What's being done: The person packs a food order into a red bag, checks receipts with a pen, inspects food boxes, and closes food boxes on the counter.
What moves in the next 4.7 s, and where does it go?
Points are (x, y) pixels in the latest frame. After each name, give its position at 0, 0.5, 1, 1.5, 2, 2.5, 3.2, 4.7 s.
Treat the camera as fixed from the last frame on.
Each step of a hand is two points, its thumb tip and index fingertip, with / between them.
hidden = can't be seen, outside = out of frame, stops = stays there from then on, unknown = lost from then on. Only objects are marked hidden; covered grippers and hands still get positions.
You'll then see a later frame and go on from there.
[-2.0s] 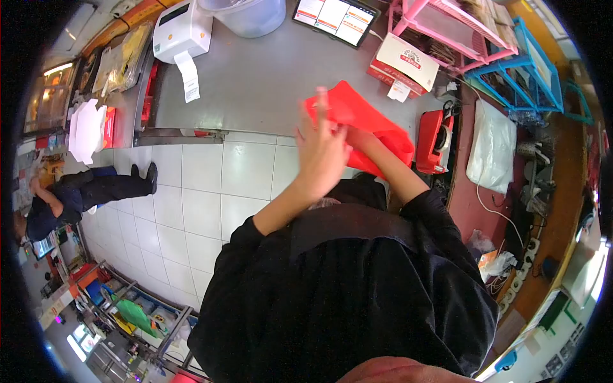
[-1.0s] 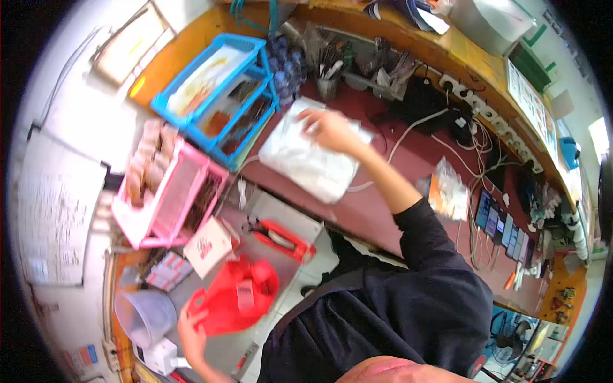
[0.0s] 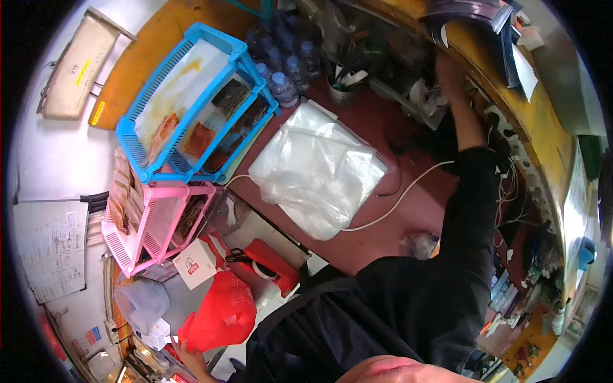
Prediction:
red tote bag: (221, 314) (220, 316) (215, 331) (212, 332) (217, 324) (216, 330) (208, 339) (220, 334)
left hand: (194, 351)/(184, 336) (202, 343)/(178, 338) (206, 358)/(191, 341) (202, 354)/(183, 338) (203, 352)/(185, 334) (203, 346)/(183, 336) (209, 355)/(178, 343) (212, 356)/(183, 345)
right hand: (431, 53)/(430, 50) (380, 68)/(383, 62) (406, 110)/(410, 103) (432, 107)/(437, 114) (433, 50)/(443, 65) (328, 179)/(306, 159) (224, 330)/(221, 331) (256, 317)/(238, 310)

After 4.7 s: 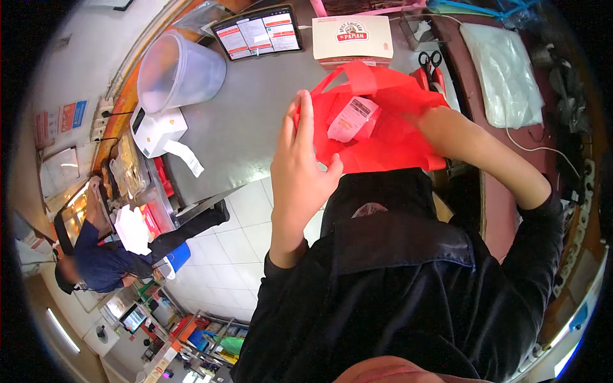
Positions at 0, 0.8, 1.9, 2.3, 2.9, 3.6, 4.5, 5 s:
red tote bag: (375, 123) (371, 114) (316, 126) (306, 108) (300, 111) (304, 112) (325, 97) (485, 286)
left hand: (328, 153)/(306, 90) (327, 129)/(304, 79) (257, 34)/(240, 31) (271, 72)/(254, 67) (267, 70)/(253, 65) (267, 68)/(254, 48) (278, 66)/(280, 61) (363, 131)/(363, 87)
right hand: (432, 135)/(406, 113) (437, 160)/(401, 127) (463, 155)/(432, 133) (463, 159)/(426, 139) (440, 134)/(395, 109) (448, 139)/(396, 107) (445, 143)/(401, 125) (507, 276)/(524, 229)

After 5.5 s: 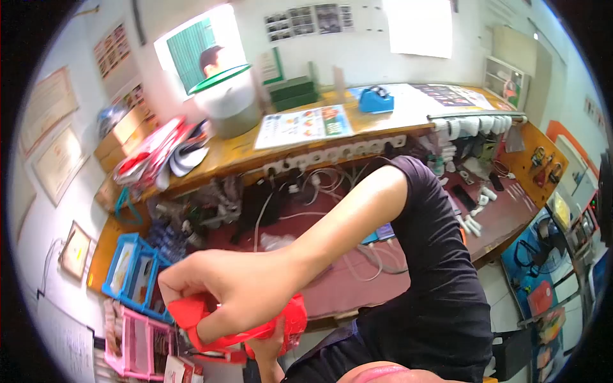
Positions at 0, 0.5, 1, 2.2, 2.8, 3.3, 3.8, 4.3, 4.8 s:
red tote bag: (273, 324) (394, 224) (426, 219) (412, 246) (414, 245) (460, 121) (451, 129) (417, 97) (421, 60)
left hand: (279, 318)/(249, 306) (398, 222)/(389, 210) (430, 244)/(422, 224) (436, 266)/(420, 245) (438, 264)/(417, 241) (398, 258)/(371, 237) (457, 149)/(430, 110) (433, 147)/(416, 125) (416, 81)/(398, 59)
right hand: (206, 340)/(196, 320) (440, 233)/(412, 181) (416, 255)/(406, 230) (417, 255)/(417, 250) (416, 255)/(416, 249) (468, 86)/(467, 82) (431, 88)/(430, 94) (461, 122)/(444, 88) (423, 87)/(428, 70)

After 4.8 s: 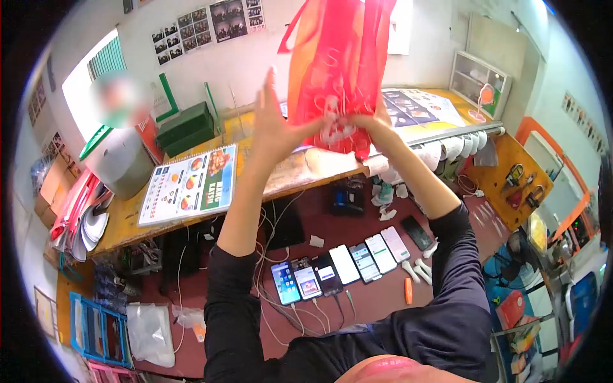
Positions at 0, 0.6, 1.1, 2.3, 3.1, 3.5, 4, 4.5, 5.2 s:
red tote bag: (337, 72) (319, 73) (311, 78) (304, 84) (358, 66) stops
left hand: (320, 118)/(287, 79) (258, 145)/(245, 126) (259, 148)/(246, 128) (260, 149)/(249, 129) (264, 150)/(255, 129) (265, 151)/(256, 130) (267, 152)/(256, 129) (273, 147)/(267, 140) unknown
right hand: (341, 121)/(357, 85) (325, 112)/(354, 81) (324, 116)/(350, 87) (325, 86)/(345, 71) (356, 78)/(393, 73) (357, 72)/(380, 69) (382, 67)/(386, 70) (265, 186)/(254, 171) outside

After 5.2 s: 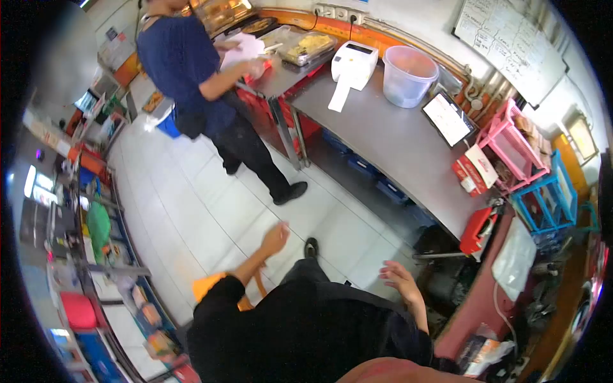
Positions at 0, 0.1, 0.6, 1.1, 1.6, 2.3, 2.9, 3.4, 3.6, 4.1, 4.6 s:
left hand: (288, 231)/(287, 225) (285, 240)/(283, 236) (259, 225)/(260, 222) (205, 207)/(208, 202) (206, 150)/(213, 150) (187, 129)/(192, 128) (162, 42)/(162, 43) (158, 5)/(158, 4) (160, 1)/outside (168, 3)/outside (168, 3)/outside
right hand: (387, 273)/(385, 262) (351, 258)/(347, 251) (308, 211)/(312, 212) (251, 191)/(258, 194) (199, 117)/(207, 115) (205, 184)/(213, 185) (180, 71)/(186, 68) (163, 0)/outside outside stops

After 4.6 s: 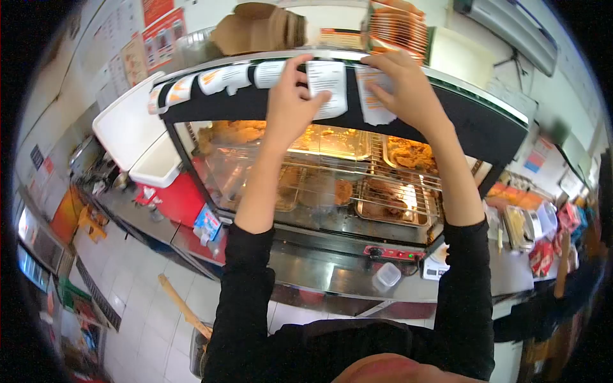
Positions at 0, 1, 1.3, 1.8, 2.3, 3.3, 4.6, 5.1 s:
white printed order receipt: (328, 88) (507, 144) (506, 142) (539, 163) hidden hidden hidden hidden
left hand: (327, 96)/(310, 60) (496, 162)/(492, 147) (499, 156)/(493, 142) (500, 263)/(494, 256) outside (546, 279)/(539, 280) (532, 275)/(528, 276) (540, 279)/(538, 278)
right hand: (373, 82)/(368, 60) (520, 127)/(515, 120) (521, 131)/(515, 121) (524, 197)/(536, 174) outside (545, 333)/(545, 329) (550, 252)/(548, 253) (556, 259)/(555, 261)

